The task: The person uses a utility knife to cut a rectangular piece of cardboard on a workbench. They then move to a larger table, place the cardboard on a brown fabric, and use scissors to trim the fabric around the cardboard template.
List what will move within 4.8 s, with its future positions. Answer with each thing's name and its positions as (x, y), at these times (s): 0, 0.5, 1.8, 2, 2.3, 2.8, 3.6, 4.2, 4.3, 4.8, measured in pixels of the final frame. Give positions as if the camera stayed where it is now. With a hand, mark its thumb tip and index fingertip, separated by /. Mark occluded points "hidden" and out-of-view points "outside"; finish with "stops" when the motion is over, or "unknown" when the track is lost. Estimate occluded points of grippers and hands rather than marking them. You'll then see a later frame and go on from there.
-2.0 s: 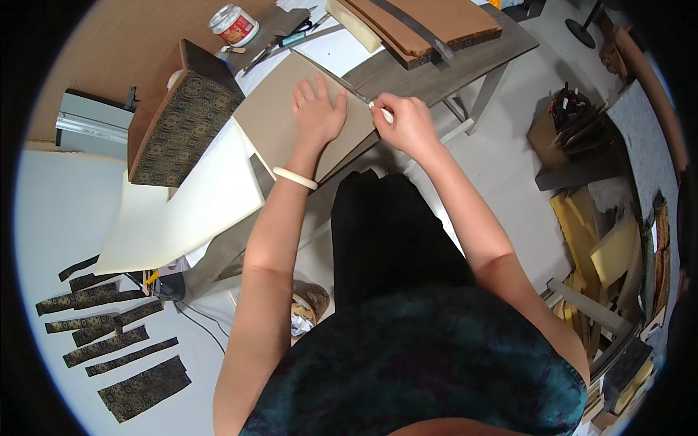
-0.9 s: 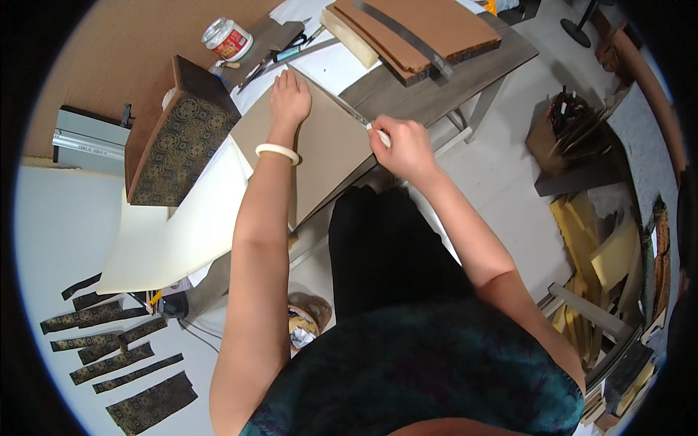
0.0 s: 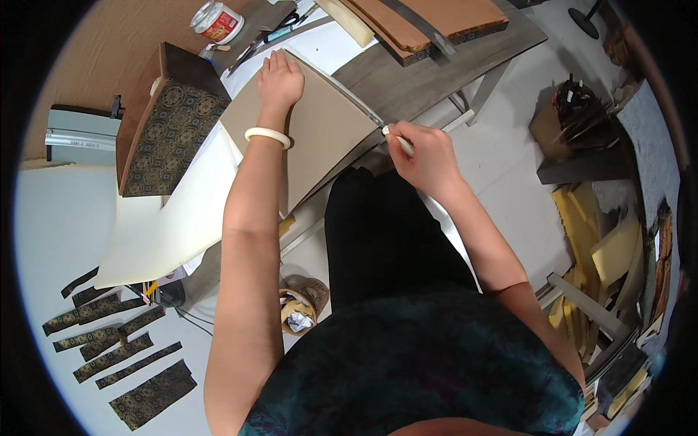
long knife with white handle: (360, 106) (359, 101) (374, 115) (382, 123) (381, 125) (367, 115) (389, 109) (341, 87) stops
right hand: (389, 133)/(392, 135) (393, 132)/(395, 131) (406, 147)/(408, 146) (411, 152)/(413, 150) (413, 155)/(413, 152) (407, 151)/(407, 149) (422, 148)/(426, 148) (374, 111)/(377, 110) stops

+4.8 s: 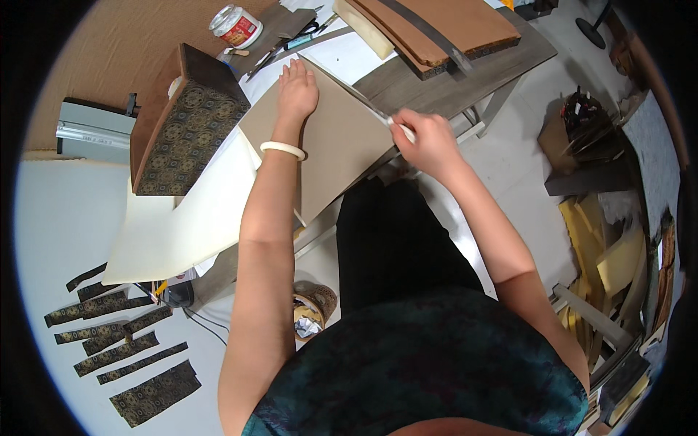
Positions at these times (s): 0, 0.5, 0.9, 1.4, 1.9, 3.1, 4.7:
long knife with white handle: (365, 101) (367, 100) (383, 110) (443, 85) (472, 78) (409, 90) (439, 84)
long white foam strip: hidden hidden (367, 101) (377, 111) (395, 96) (299, 333) (299, 333)
right hand: (395, 123)/(397, 124) (399, 129)/(401, 127) (418, 136)/(420, 133) (467, 148)/(467, 136) (477, 157)/(468, 147) (425, 163)/(423, 158) (443, 147)/(444, 154)

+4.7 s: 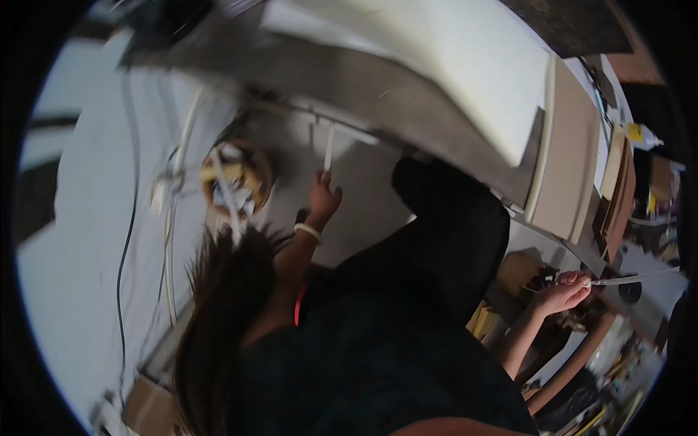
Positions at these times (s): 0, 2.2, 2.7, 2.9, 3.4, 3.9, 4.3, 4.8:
tan foam-backed cardboard panel: (569, 153) (569, 153) (569, 153) (569, 153) (564, 149) (606, 181) (567, 158) (584, 182)
long knife with white handle: (622, 280) outside (589, 381) (586, 358) (571, 304) (617, 293) (615, 244) (591, 221)
white foam strip: (328, 150) (242, 202) (242, 202) (242, 202) (242, 202) (242, 202) (242, 202) hidden
right hand: (587, 278)/(579, 274) (601, 422)/(610, 415) unknown

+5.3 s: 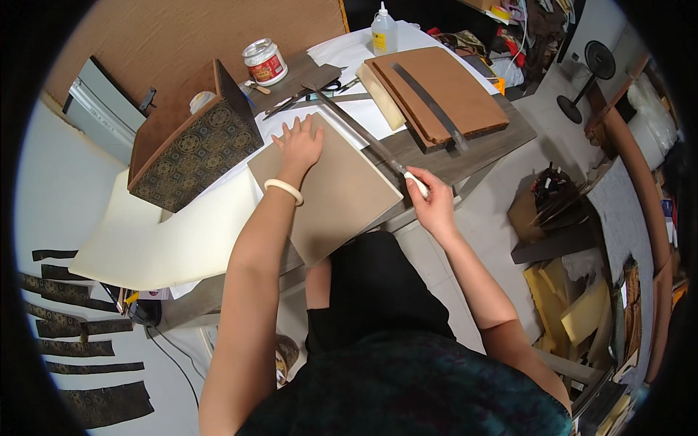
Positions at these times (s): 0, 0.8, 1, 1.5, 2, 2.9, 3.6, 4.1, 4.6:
long knife with white handle: (377, 147) (378, 147) (375, 125) (370, 145) (369, 146) (370, 145) (371, 150) (364, 146) (365, 146)
left hand: (322, 129)/(306, 117) (307, 120)/(298, 120) (299, 111)/(292, 108) (329, 127)/(309, 113) stops
right hand: (410, 179)/(410, 169) (401, 188)/(404, 177) (399, 169)/(402, 156) (397, 168)/(401, 166) (398, 171)/(401, 168) (399, 171)/(402, 168) (399, 176)/(401, 173) (393, 171)/(394, 168) (391, 168)/(395, 167)

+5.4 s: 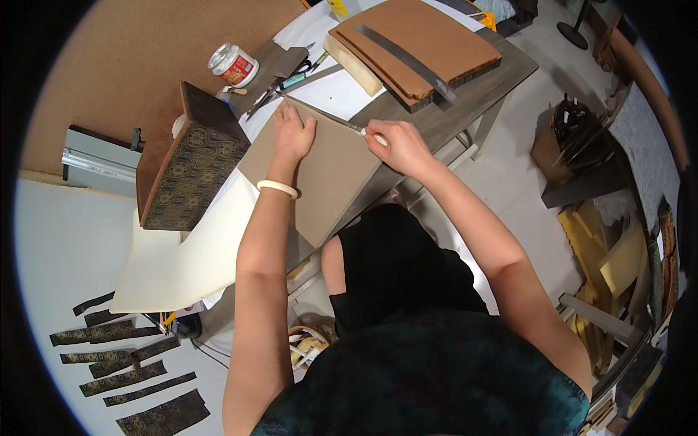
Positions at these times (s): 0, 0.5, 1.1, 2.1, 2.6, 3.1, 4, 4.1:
long knife with white handle: (340, 122) (354, 130) (361, 131) (378, 143) (392, 152) (400, 162) (374, 127) (365, 122)
left hand: (314, 119)/(291, 105) (362, 147)/(325, 126) stops
right hand: (371, 138)/(374, 136) (385, 149)/(387, 145) (393, 150)/(397, 148) (408, 162)/(410, 158) (426, 179)/(427, 172) (430, 185)/(429, 178) (413, 154)/(418, 153) (402, 150)/(408, 147)

